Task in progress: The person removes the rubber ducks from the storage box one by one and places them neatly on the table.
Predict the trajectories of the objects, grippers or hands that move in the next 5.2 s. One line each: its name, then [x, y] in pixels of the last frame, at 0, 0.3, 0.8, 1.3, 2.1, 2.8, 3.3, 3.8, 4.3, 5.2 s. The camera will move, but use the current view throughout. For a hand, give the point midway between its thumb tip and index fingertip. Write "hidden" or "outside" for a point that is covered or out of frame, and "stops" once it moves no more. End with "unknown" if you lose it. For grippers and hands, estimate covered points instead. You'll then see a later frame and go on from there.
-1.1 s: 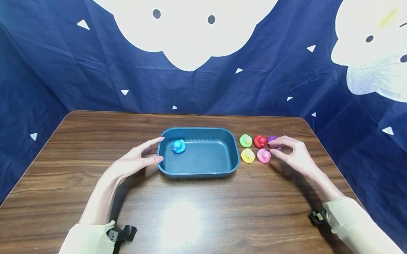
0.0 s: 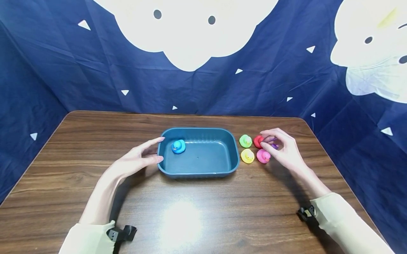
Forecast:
right hand: [256, 140] [250, 137] [241, 136] [229, 133] [213, 133] [204, 134] [197, 135] [190, 136] [184, 137] [170, 141]

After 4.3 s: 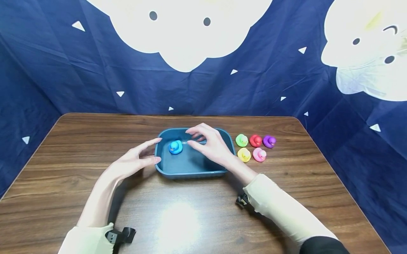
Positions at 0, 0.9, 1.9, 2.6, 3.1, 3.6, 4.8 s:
blue rubber duck: [176, 147] [176, 147] [175, 147] [175, 147] [175, 148] [176, 148] [183, 145]
right hand: [181, 138] [168, 141] [165, 147] [165, 148] [165, 148] [166, 149] [173, 146]

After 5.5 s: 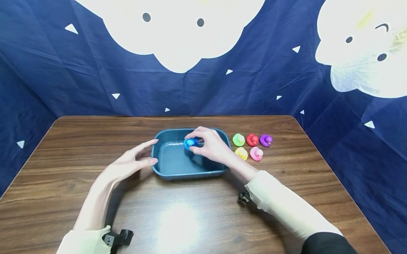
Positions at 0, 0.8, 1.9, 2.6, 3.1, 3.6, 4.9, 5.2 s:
blue rubber duck: [191, 143] [202, 139] [222, 137] [233, 139] [240, 138] [250, 139] [270, 146] [272, 148]
right hand: [181, 144] [194, 140] [216, 137] [227, 140] [235, 138] [246, 140] [268, 146] [270, 149]

